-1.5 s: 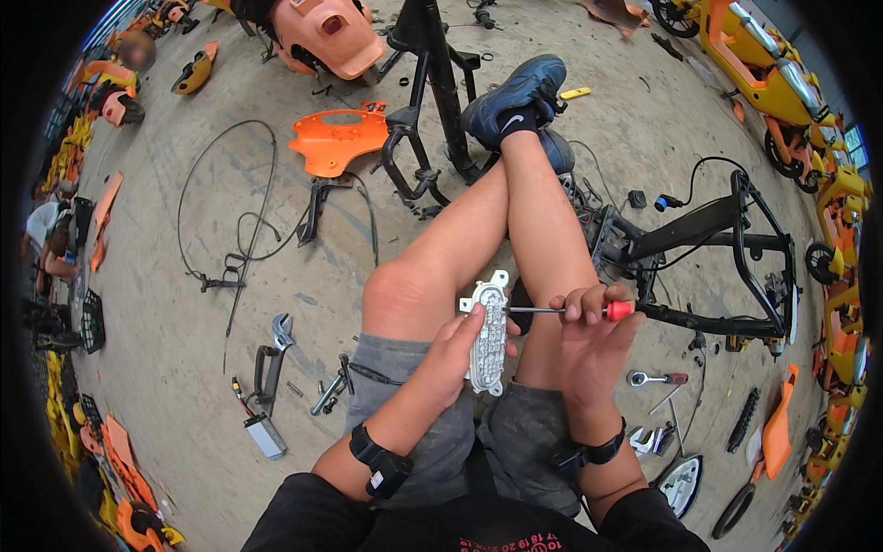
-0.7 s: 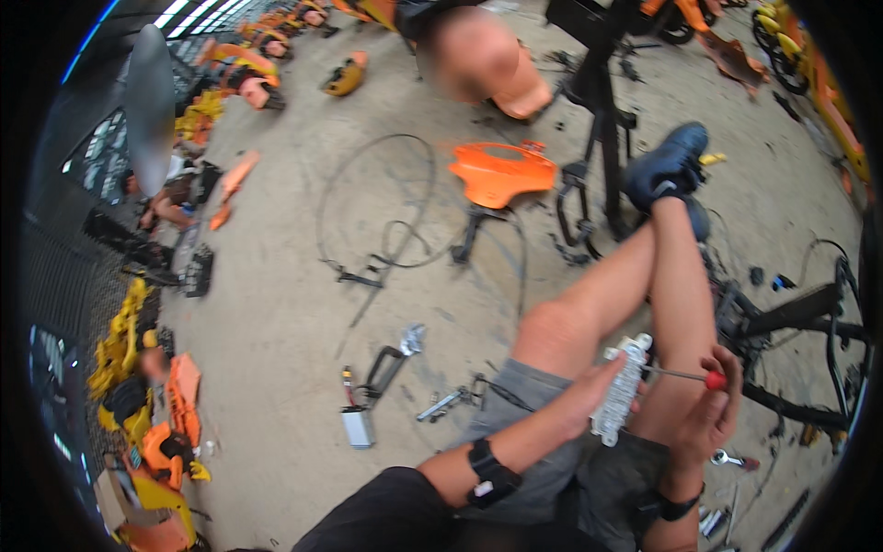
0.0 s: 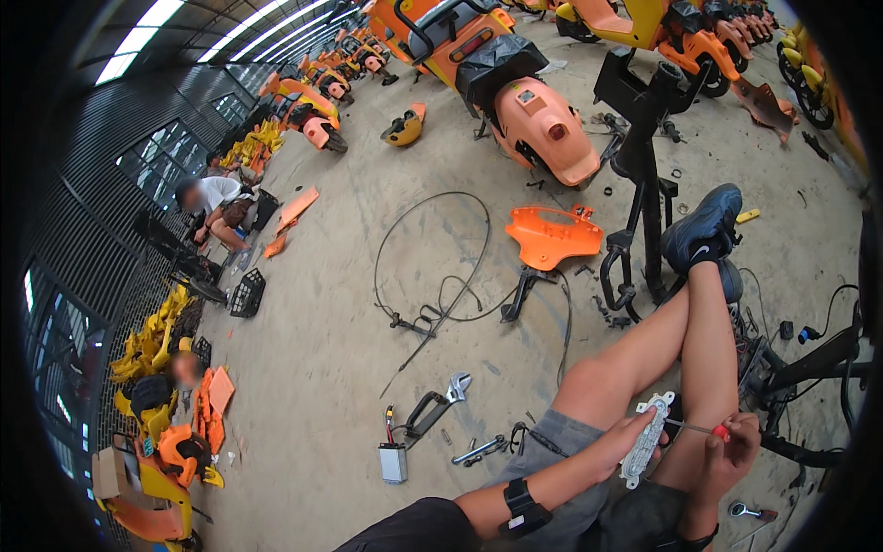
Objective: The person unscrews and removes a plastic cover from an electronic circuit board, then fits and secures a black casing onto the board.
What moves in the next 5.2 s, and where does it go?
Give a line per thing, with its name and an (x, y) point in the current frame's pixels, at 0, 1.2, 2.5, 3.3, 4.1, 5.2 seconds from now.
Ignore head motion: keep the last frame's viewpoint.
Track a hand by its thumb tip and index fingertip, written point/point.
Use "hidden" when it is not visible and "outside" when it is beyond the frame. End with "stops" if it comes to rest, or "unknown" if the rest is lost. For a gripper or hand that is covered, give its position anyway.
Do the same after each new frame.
white display circuit board module: (644, 440) (641, 440) (634, 437) (579, 415) (460, 413) (470, 405)
red-handled screwdriver: (704, 429) (706, 430) (706, 407) (727, 408) (732, 416) (720, 413)
black wiring harness: (541, 439) (541, 439) (541, 439) hidden (491, 428) (484, 329)
left hand: (652, 411)/(667, 417) (649, 418)/(661, 423) (640, 413)/(653, 419) (588, 414)/(594, 394) (453, 400)/(464, 402) (465, 391)/(473, 394)
right hand: (715, 440)/(728, 424) (714, 431)/(733, 425) (725, 408)/(734, 385) (759, 407)/(755, 402) (769, 409)/(765, 404) (756, 405)/(753, 401)

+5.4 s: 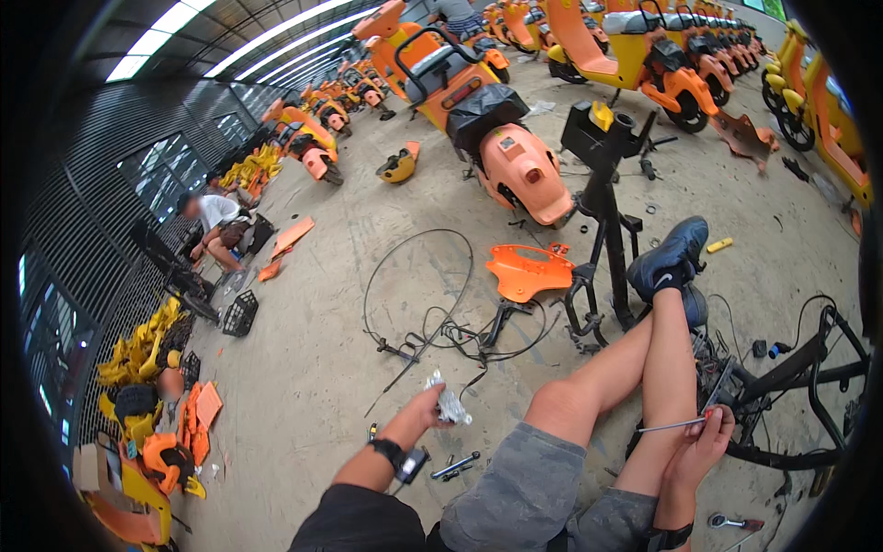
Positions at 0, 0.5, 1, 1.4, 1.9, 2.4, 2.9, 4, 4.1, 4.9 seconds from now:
white display circuit board module: (447, 402) (299, 126) (485, 360) (468, 392) (389, 427) (614, 433) (608, 439) (587, 436) stops
red-handled screwdriver: (686, 422) (684, 425) (676, 427) (678, 426) (683, 426) (686, 423) (674, 412) (652, 404) stops
black wiring harness: (476, 362) (389, 248) (512, 366) (508, 368) (478, 393) (496, 401) stops
left hand: (439, 384)/(446, 390) (286, 122)/(302, 108) (481, 348)/(487, 359) (463, 378)/(472, 382) (397, 424)/(415, 426) (628, 409)/(639, 416) (608, 399)/(633, 416) (586, 394)/(618, 409) stops
right hand: (717, 412)/(714, 408) (715, 412)/(711, 407) (710, 413)/(707, 408) (708, 410)/(704, 405) (714, 411)/(711, 406) (720, 407)/(716, 403) (712, 390)/(703, 390) (682, 398)/(683, 387) (683, 398)/(684, 387) (652, 410)/(676, 384)

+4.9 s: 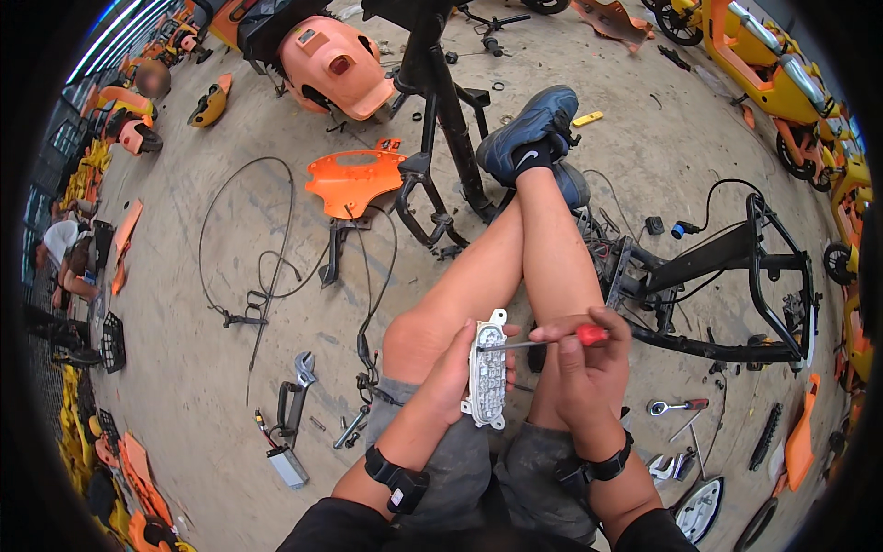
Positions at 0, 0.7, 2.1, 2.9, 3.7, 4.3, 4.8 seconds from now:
white display circuit board module: (487, 371) (484, 372) (490, 378) (501, 369) stops
red-handled screwdriver: (555, 341) (561, 351) (524, 332) (535, 330) stops
left hand: (470, 320)/(514, 331) (466, 320)/(509, 336) (457, 323)/(508, 328) (502, 355)/(511, 330) (508, 359)/(517, 332) (515, 362)/(519, 330) (516, 363)/(515, 333)
right hand: (564, 344)/(592, 304) (567, 355)/(600, 320) (492, 348)/(511, 304) (503, 337)/(506, 320) (507, 335)/(510, 315) (508, 331)/(510, 315) (506, 335)/(507, 323)

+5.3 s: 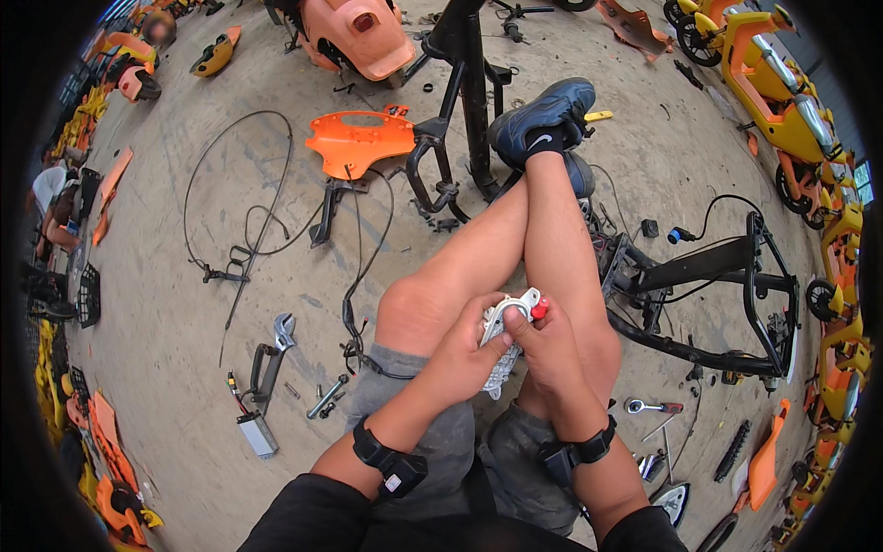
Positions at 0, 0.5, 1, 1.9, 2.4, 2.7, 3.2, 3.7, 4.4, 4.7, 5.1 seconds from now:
white display circuit board module: (504, 344) (502, 346) (509, 336) (503, 334) (466, 310) (466, 310) (477, 312) (488, 315) (479, 314) (483, 320) (477, 313)
red-handled screwdriver: (538, 312) (534, 314) (547, 312) (537, 307) (535, 322) (542, 323) (601, 315) (704, 409) (772, 386) (790, 390) (694, 356)
black oval display faceplate: (792, 357) (792, 357) (792, 357) (792, 357) (792, 357) (792, 357) (792, 357) (792, 357) (786, 353) (795, 355) (654, 276)
left hand: (509, 337)/(508, 300) (509, 337)/(506, 302) (509, 329)/(499, 328) (501, 320)/(504, 326) (439, 282)/(478, 276) (436, 279)/(474, 272) (451, 284)/(490, 275) (461, 286)/(502, 281) (461, 283)/(493, 284) (466, 291)/(496, 295) (450, 282)/(494, 278)
right hand: (508, 309)/(512, 300) (502, 307)/(507, 308) (522, 300)/(520, 296) (512, 293)/(510, 291) (518, 301)/(506, 295) (528, 300)/(515, 297) (654, 298)/(640, 297) (743, 384)/(734, 387) (770, 383)/(783, 373) (794, 379)/(796, 375) (694, 320)/(690, 305)

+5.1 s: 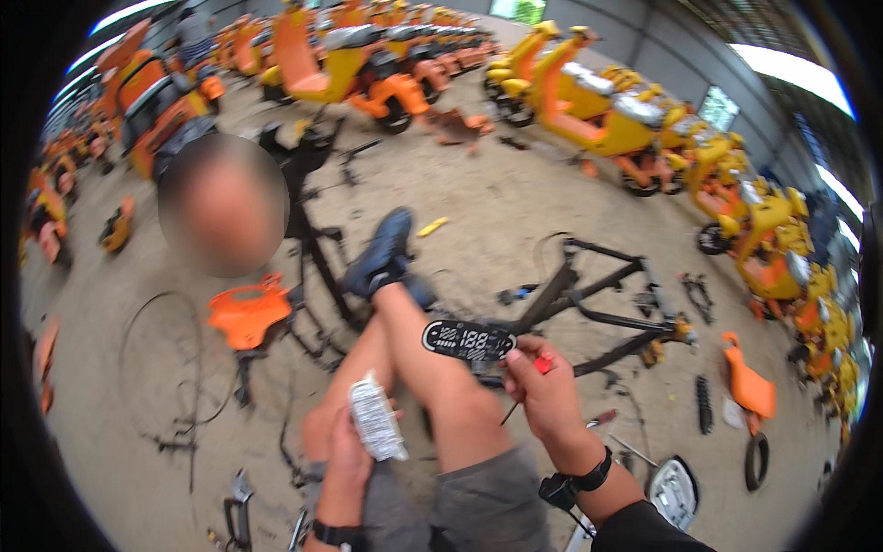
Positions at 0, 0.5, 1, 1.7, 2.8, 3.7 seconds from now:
white display circuit board module: (375, 420) (351, 415) (342, 410) stops
red-handled screwdriver: (535, 375) (435, 423) (421, 427) (412, 435) (406, 439) (404, 440)
black oval display faceplate: (469, 341) (374, 399) (365, 407) (352, 414) stops
left hand: (346, 404)/(377, 391) (313, 404)/(325, 382) (328, 408)/(312, 384) (345, 409)/(312, 386) (341, 410)/(310, 387) (338, 408)/(312, 389)
right hand: (516, 353)/(514, 345) (412, 414)/(411, 410) (400, 426)/(399, 426) (388, 434)/(384, 436) stops

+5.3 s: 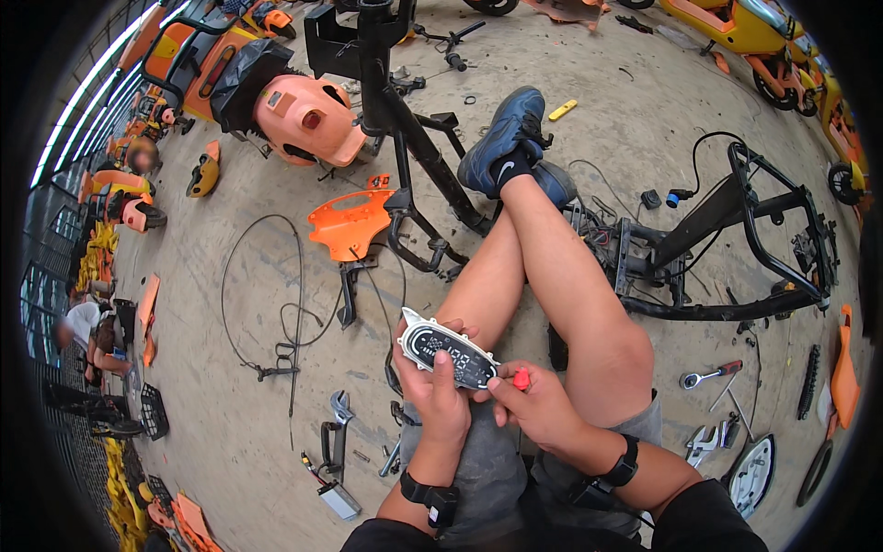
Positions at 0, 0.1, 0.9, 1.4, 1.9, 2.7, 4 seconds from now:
red-handled screwdriver: (521, 382) (522, 382) (523, 381) (520, 381) (521, 382) (520, 381) (517, 365)
left hand: (443, 350)/(410, 319) (443, 350)/(411, 319) (444, 349)/(416, 319) (443, 348)/(416, 320) (445, 349)/(419, 319) (450, 350)/(418, 318) (424, 342)/(422, 319)
right hand: (493, 381)/(490, 378) (493, 381)/(490, 378) (494, 379)/(492, 380) (492, 381)/(491, 382) (492, 381)/(492, 382) (492, 380)/(496, 385) (484, 382)/(504, 342)

